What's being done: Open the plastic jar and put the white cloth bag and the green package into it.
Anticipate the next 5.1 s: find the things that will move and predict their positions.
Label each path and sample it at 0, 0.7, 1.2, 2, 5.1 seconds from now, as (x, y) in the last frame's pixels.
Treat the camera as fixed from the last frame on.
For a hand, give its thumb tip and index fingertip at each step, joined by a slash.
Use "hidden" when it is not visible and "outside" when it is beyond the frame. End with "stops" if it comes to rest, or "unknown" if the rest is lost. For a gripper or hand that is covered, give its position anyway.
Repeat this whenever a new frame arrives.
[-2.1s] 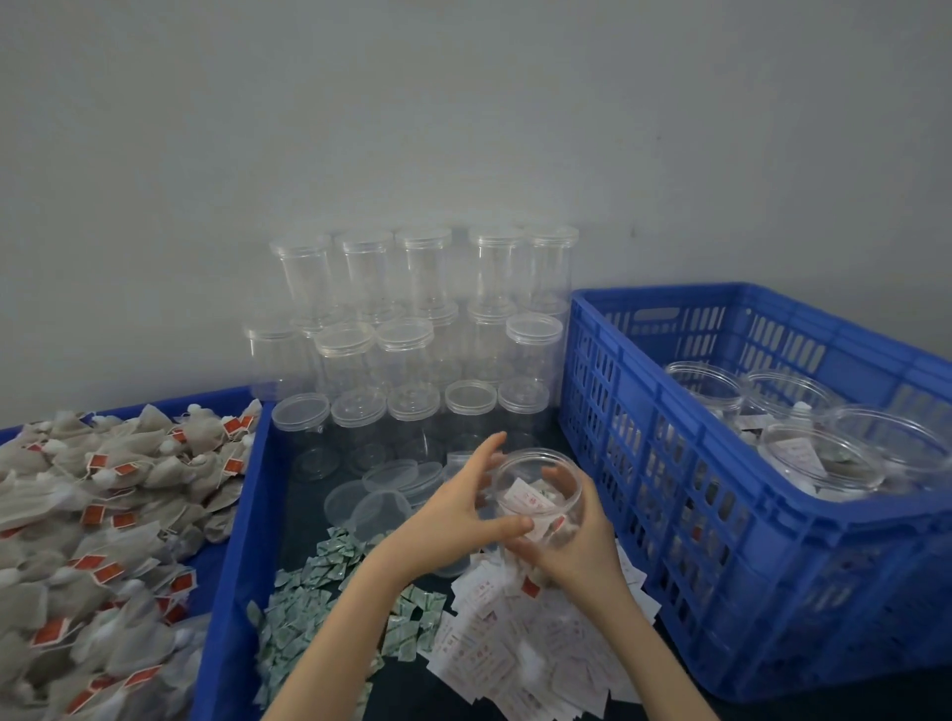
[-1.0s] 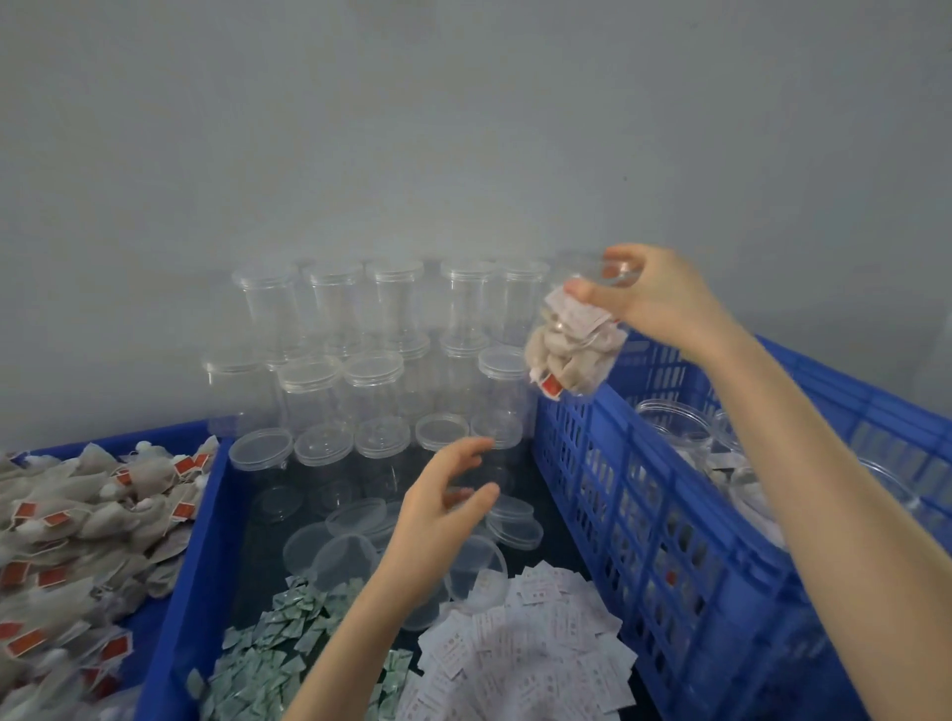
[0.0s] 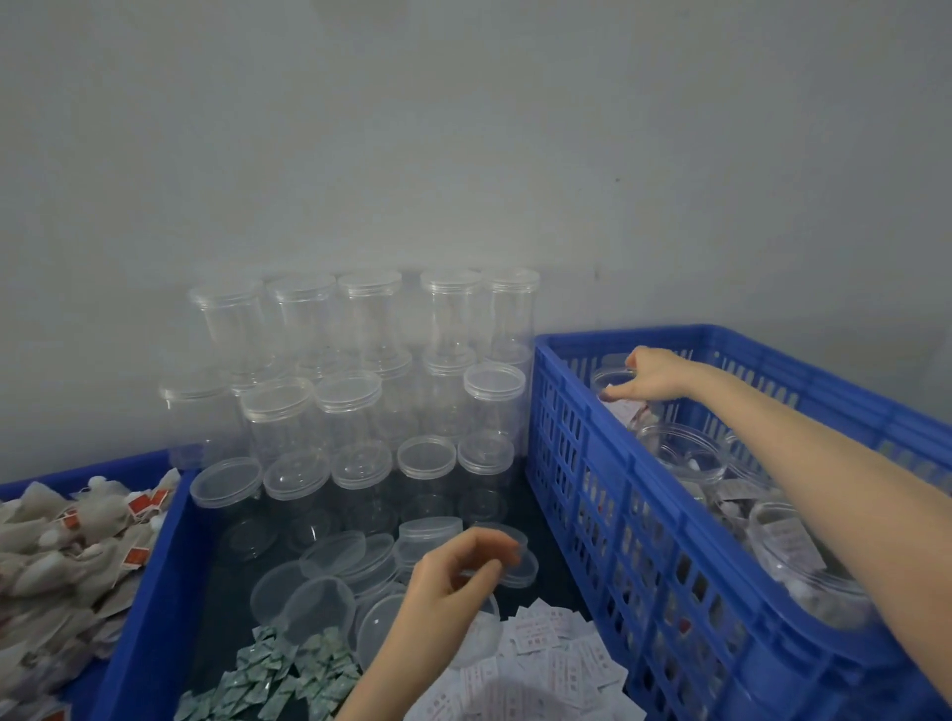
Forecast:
clear plastic jar: (492, 404) (492, 404) (492, 404) (486, 406) (365, 565)
clear plastic jar lid: (494, 379) (494, 379) (494, 379) (487, 377) (358, 525)
left hand: (488, 564)/(521, 554) (490, 569)/(520, 559) (473, 561)/(500, 550) (389, 543)/(409, 528) (362, 601)/(350, 458)
right hand: (594, 395)/(630, 384) (610, 430)/(607, 390) (602, 398)/(615, 374) (470, 384)/(516, 352) (306, 611)/(350, 517)

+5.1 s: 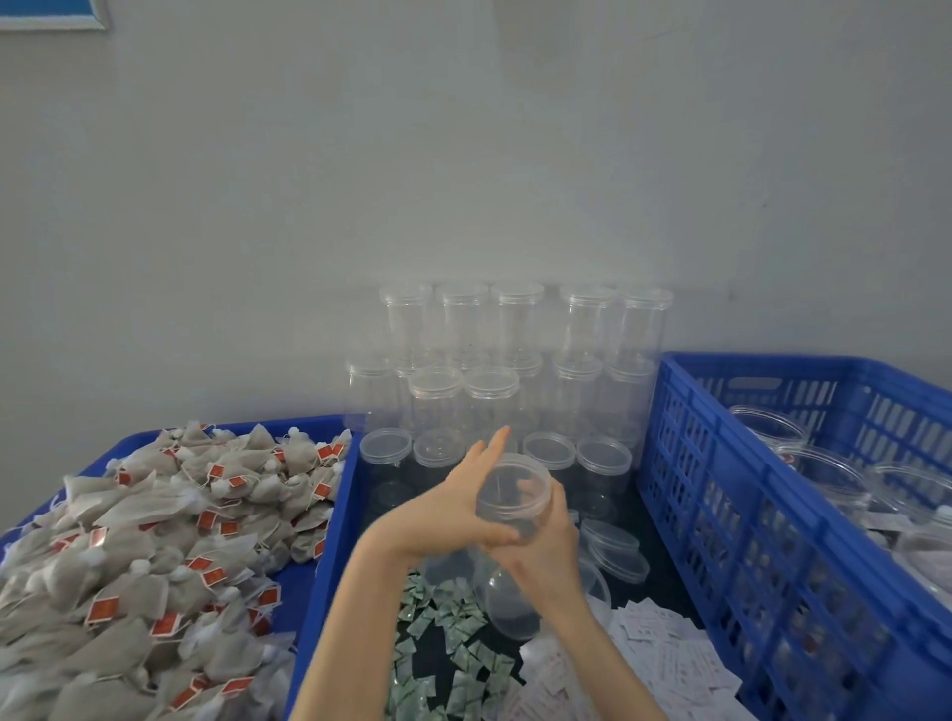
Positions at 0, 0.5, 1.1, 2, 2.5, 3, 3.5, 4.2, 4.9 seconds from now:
clear plastic jar: (513, 520) (512, 526) (513, 518) (510, 520) (504, 570) (520, 525) (513, 531) (503, 562) (507, 557)
clear plastic jar lid: (513, 485) (510, 488) (511, 484) (508, 487) (509, 507) (521, 493) (511, 499) (507, 524) (500, 514)
left hand: (520, 540)/(511, 430) (551, 501)/(483, 433) (548, 500)/(483, 425) (552, 492)/(482, 440) (523, 538)/(487, 443) (566, 517)/(477, 437) (555, 497)/(477, 431) (537, 553)/(516, 485) (540, 510)/(490, 482)
right hand: (467, 546)/(501, 481) (484, 532)/(505, 495) (468, 539)/(504, 485) (478, 523)/(497, 498) (493, 576)/(489, 511) (501, 530)/(515, 500) (491, 542)/(504, 513) (463, 587)/(507, 500) (459, 574)/(515, 502)

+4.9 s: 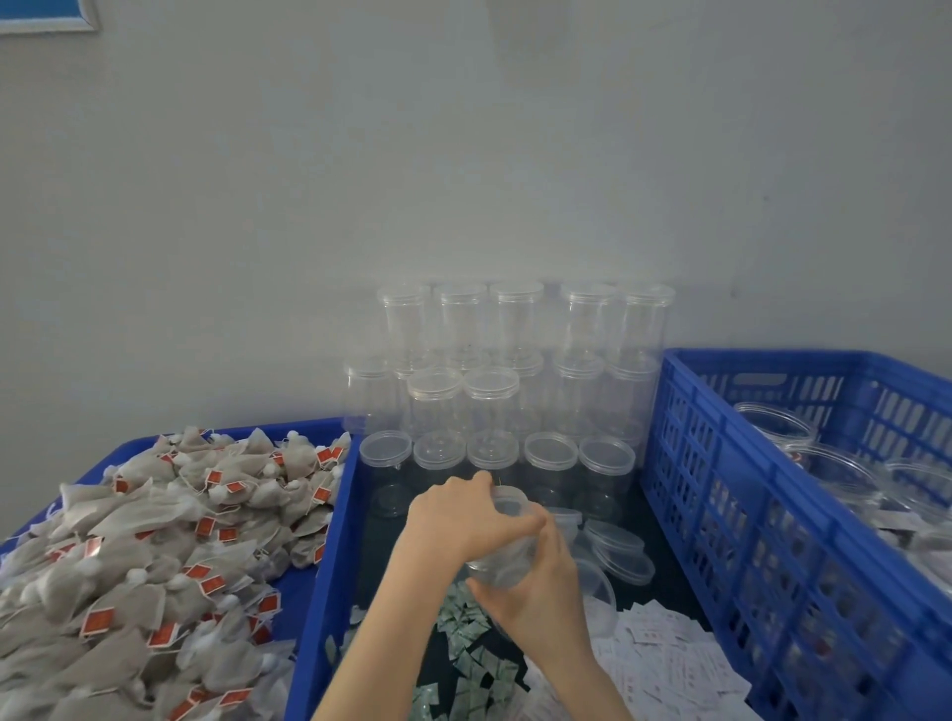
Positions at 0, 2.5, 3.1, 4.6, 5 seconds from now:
clear plastic jar: (509, 562) (565, 531) (405, 533) (361, 572) (369, 585)
left hand: (542, 513)/(491, 485) (555, 474)/(561, 465) (292, 508)/(297, 497) (222, 604)/(236, 583) (215, 582)/(242, 548)
right hand: (460, 580)/(517, 505) (528, 551)/(570, 476) (370, 555)/(415, 476) (323, 612)/(371, 524) (333, 620)/(377, 534)

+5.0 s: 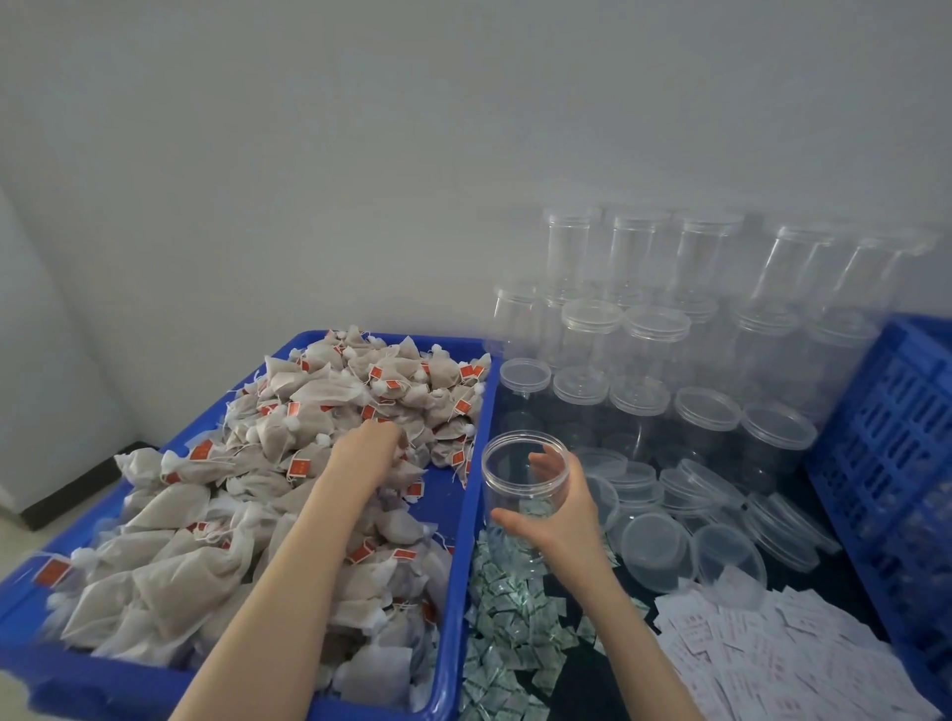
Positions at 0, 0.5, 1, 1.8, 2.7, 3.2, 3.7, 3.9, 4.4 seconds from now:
white cloth tea bag: hidden (492, 408) (445, 446) (496, 405) (520, 521) (513, 523) hidden hidden hidden
white cloth tea bag: hidden hidden hidden hidden (323, 396) (428, 377) (526, 495) stops
left hand: (381, 459)/(400, 436) (481, 397)/(494, 381) (448, 459)/(461, 446) (500, 402)/(503, 377) (339, 425)/(338, 403) (425, 372)/(430, 389) (523, 470)/(545, 472) (532, 473)/(534, 497) (437, 537)/(441, 513)

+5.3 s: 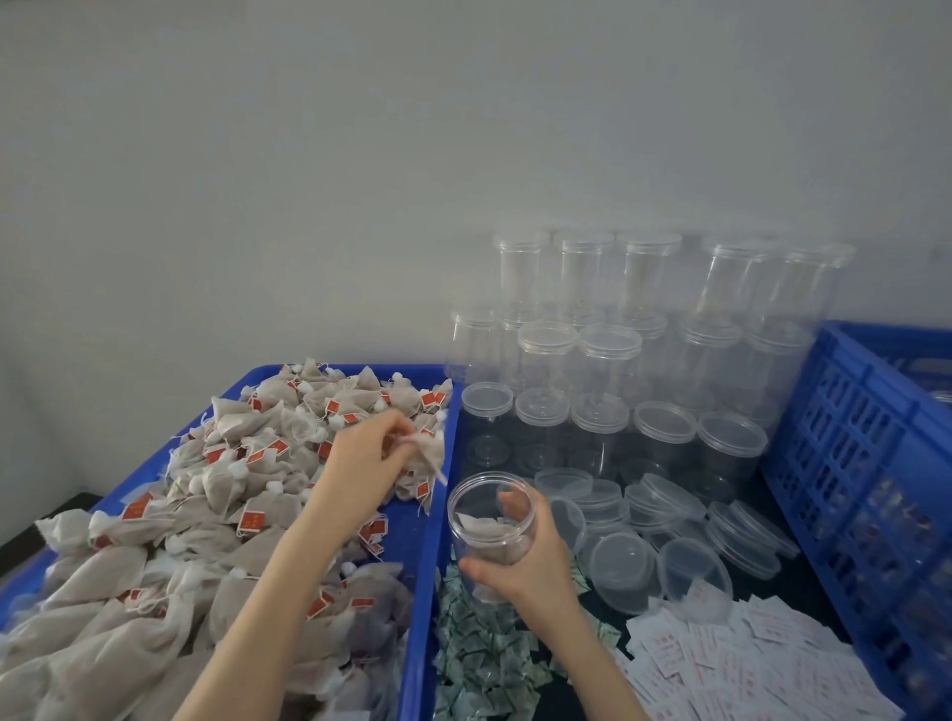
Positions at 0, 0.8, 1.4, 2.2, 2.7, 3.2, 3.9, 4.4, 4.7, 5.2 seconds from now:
clear plastic jar: (492, 535) (496, 531) (501, 531) (493, 532) (491, 533) (497, 537) (527, 537) (580, 523) (598, 527) (612, 539)
white cloth tea bag: (422, 452) (490, 541) (496, 532) (489, 535) (486, 537) (491, 541) hidden hidden hidden hidden
white cloth tea bag: hidden hidden hidden (370, 538) (464, 443) (498, 476) (533, 533) (583, 521) (602, 527) (615, 536)
left hand: (415, 439)/(418, 437) (494, 493)/(490, 521) (399, 580)/(404, 553) (376, 520)/(379, 515) (436, 428)/(454, 415) (473, 459)/(490, 449) (550, 529)/(532, 565) (512, 530)/(511, 525) (513, 597)/(513, 566) (515, 546)/(527, 544)
right hand: (458, 571)/(498, 490) (464, 573)/(495, 492) (464, 561)/(504, 485) (456, 566)/(498, 485) (456, 570)/(500, 490) (460, 569)/(504, 484) (488, 574)/(530, 494) (541, 552)/(589, 478) (558, 557)/(607, 479) (568, 565)/(618, 489)

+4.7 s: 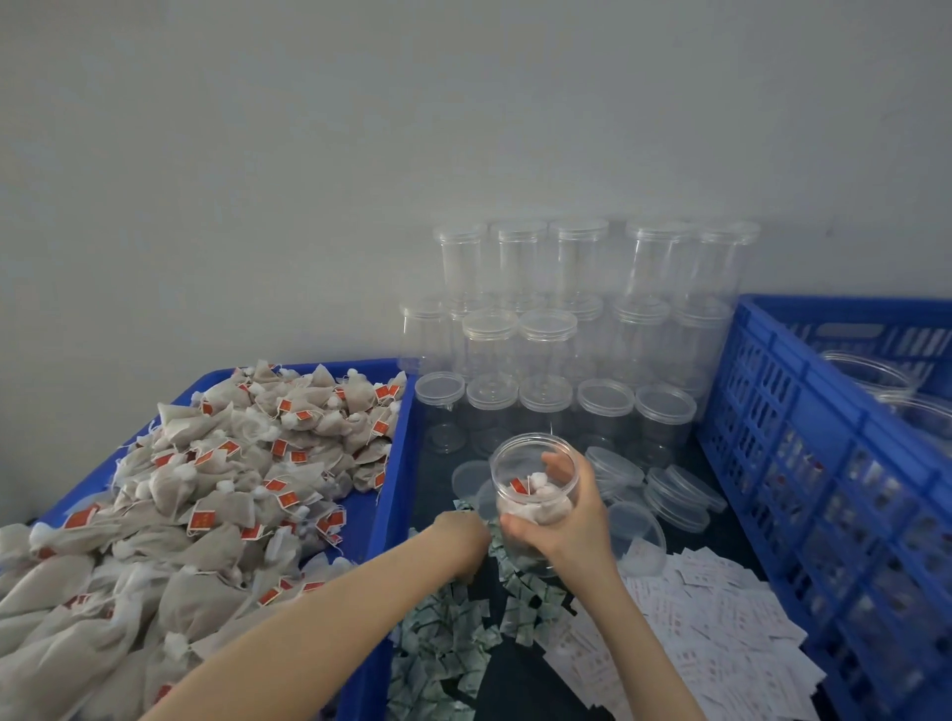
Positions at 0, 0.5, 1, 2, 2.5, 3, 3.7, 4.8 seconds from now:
clear plastic jar: (534, 495) (547, 505) (552, 510) (625, 490) (632, 489) (638, 488) (616, 493) (624, 476)
white cloth tea bag: (537, 495) (550, 502) (558, 509) (627, 496) (634, 495) (639, 495) hidden hidden
small green packet: hidden hidden (547, 477) (619, 477) (626, 476) (632, 475) hidden hidden
white paper label: hidden hidden hidden hidden hidden (601, 580) (607, 470) (616, 448)
left hand: (468, 571)/(469, 544) (467, 524)/(479, 521) (550, 463)/(561, 456) (610, 597)/(619, 579) (634, 611)/(644, 609) (589, 546)/(594, 553) (601, 447)/(607, 447) (619, 488)/(620, 418)
right hand: (496, 525)/(543, 451) (506, 532)/(553, 460) (510, 535)/(559, 462) (586, 514)/(635, 447) (595, 514)/(642, 449) (599, 512)/(648, 445) (574, 516)/(625, 446) (609, 483)/(636, 424)

